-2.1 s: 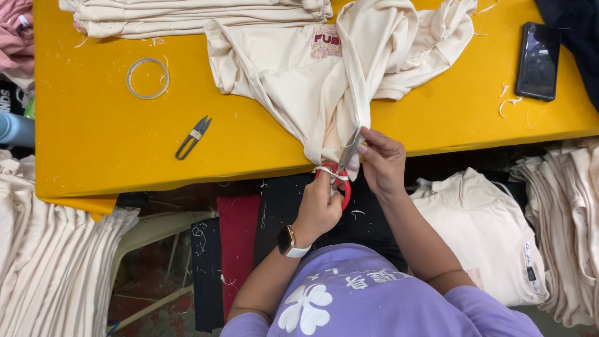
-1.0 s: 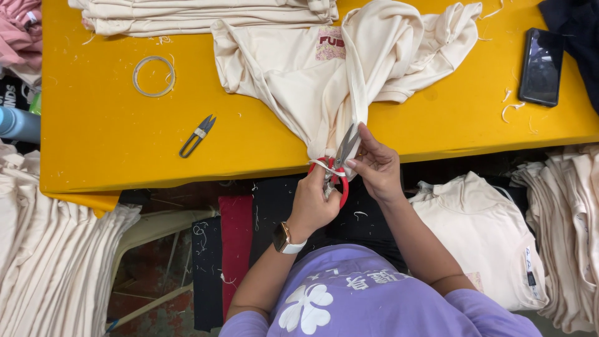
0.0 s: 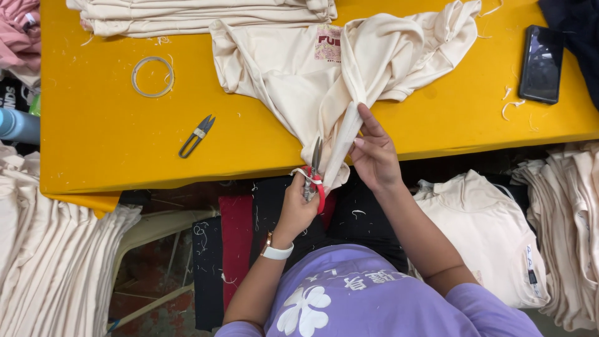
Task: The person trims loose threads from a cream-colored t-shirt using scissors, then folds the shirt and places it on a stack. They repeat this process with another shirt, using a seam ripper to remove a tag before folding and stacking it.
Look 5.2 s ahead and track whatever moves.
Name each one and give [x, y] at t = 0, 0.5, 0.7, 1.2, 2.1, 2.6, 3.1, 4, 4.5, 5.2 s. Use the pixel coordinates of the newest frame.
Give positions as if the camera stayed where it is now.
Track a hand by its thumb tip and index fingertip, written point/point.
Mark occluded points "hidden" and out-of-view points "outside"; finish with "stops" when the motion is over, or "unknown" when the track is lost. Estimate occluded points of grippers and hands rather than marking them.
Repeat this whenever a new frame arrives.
red-handled scissors: [314, 175] [321, 177] [328, 176] [334, 176] [341, 175] [342, 176] [342, 177] [350, 171] stops
left hand: [328, 189]/[319, 173] [321, 194]/[322, 181] [326, 192]/[326, 179] [332, 197]/[335, 180] [341, 195]/[341, 174] [339, 198]/[340, 172] [336, 199]/[341, 179] [347, 196]/[348, 176] [351, 197]/[352, 176] [351, 196]/[354, 176]
right hand: [356, 144]/[362, 107] [350, 155]/[366, 117] [352, 155]/[367, 120] [358, 153]/[370, 124] [363, 153]/[374, 124] [364, 154]/[373, 127] [367, 153]/[376, 128] [368, 155]/[383, 123] stops

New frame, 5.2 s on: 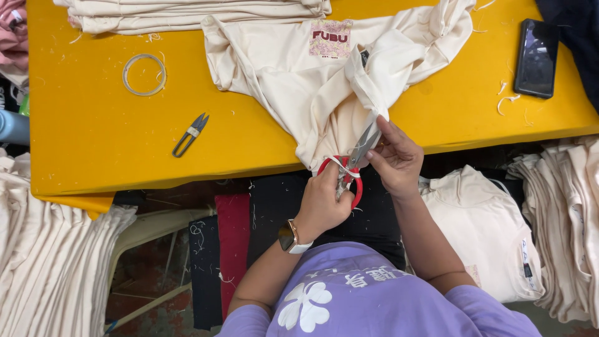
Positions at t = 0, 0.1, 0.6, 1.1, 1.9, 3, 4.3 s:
red-handled scissors: [348, 168] [348, 168] [348, 166] [349, 165] [352, 164] [349, 166] [229, 119]
cream t-shirt with FUBU print: [333, 75] [333, 75] [333, 76] [333, 76] [335, 75] [333, 76] [339, 86]
left hand: [347, 192]/[349, 172] [343, 192]/[349, 174] [347, 191]/[347, 170] [345, 188]/[346, 172] [345, 187]/[351, 172] [343, 190]/[348, 172] [238, 132]/[217, 119]
right hand: [365, 152]/[382, 120] [367, 151]/[383, 121] [369, 146]/[385, 113] [370, 142]/[385, 110] [371, 145]/[388, 112] [368, 147]/[388, 112] [404, 134]/[417, 104]

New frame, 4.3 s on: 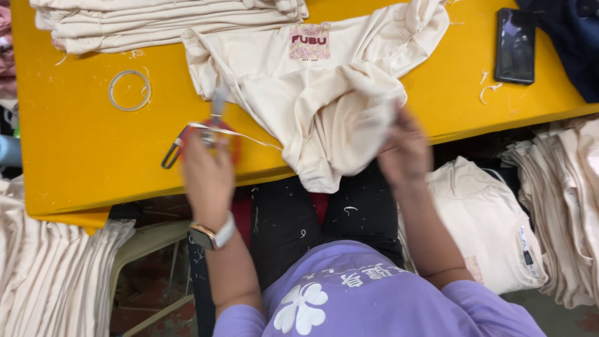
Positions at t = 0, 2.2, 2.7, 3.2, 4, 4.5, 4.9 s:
red-handled scissors: [212, 129] [160, 148] stops
cream t-shirt with FUBU print: [320, 89] [345, 59] [348, 103] [352, 139] [355, 122] [354, 110] [351, 112]
left hand: [223, 140]/[202, 130] [128, 138]/[122, 114] unknown
right hand: [387, 131]/[398, 101] [589, 66]/[561, 62] unknown

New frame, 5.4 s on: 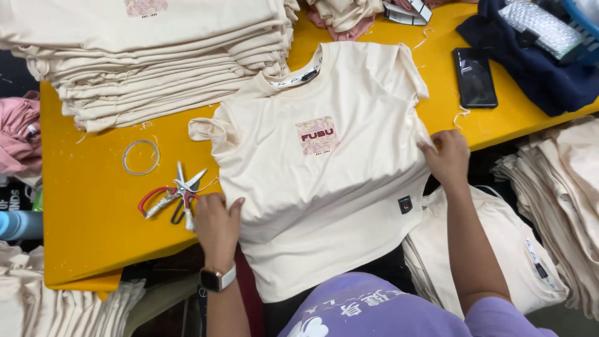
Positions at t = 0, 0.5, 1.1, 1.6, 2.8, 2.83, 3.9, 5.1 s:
cream t-shirt with FUBU print: [323, 168] [334, 154] [333, 106] [329, 117] [298, 211] [298, 214] [304, 219] [400, 210]
left hand: [235, 198]/[222, 204] [199, 190]/[189, 175] [34, 77]/outside [60, 82]/[39, 49] [260, 186]/[245, 183] [253, 182]/[234, 182] [275, 208]/[265, 206] [346, 233]/[354, 233]
right hand: [425, 140]/[436, 140] [465, 113]/[469, 104] outside [566, 23]/outside [370, 184]/[343, 154] [377, 179]/[347, 152] [371, 261]/[369, 241] [466, 175]/[462, 190]

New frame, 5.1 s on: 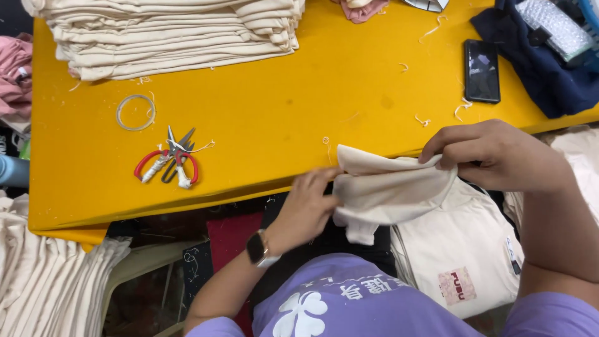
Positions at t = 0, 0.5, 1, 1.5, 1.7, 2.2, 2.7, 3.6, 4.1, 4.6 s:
cream t-shirt with FUBU print: [388, 189] [391, 173] [354, 237] [365, 180] [341, 127] [331, 109] [330, 131] [343, 110] [350, 114] [345, 114]
left hand: [333, 208]/[341, 210] [333, 193]/[330, 190] [271, 233]/[290, 230] [246, 150]/[268, 153] [263, 59]/[261, 38] [276, 125]/[284, 113] [309, 153]/[310, 130] [301, 149]/[309, 133] [278, 126]/[290, 125] [282, 138]/[278, 135]
right hand: [456, 159]/[450, 173] [507, 182]/[489, 166] [530, 199]/[511, 210] [558, 116]/[575, 79] [477, 48]/[464, 19] [418, 105]/[409, 98] [324, 143]/[319, 115] [356, 139]/[352, 119] [301, 127]/[302, 124] [335, 108]/[336, 113]

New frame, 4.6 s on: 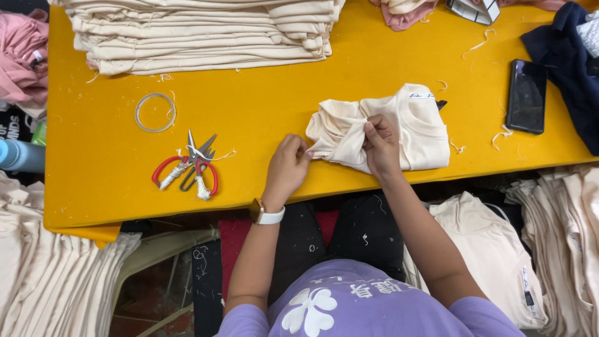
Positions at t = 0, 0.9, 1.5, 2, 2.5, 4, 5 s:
cream t-shirt with FUBU print: [379, 131] [383, 132] [369, 133] [371, 120] [367, 120] outside hidden
left hand: [310, 151]/[306, 148] [348, 177]/[339, 161] [313, 164]/[303, 166] [302, 121]/[307, 132] [297, 121]/[299, 133] [285, 142]/[287, 132] [378, 190]/[379, 184]
right hand: [367, 122]/[367, 127] [371, 140]/[373, 143] [369, 112]/[379, 93] [395, 86]/[407, 69] [372, 104]/[370, 100] outside [413, 248]/[436, 237]

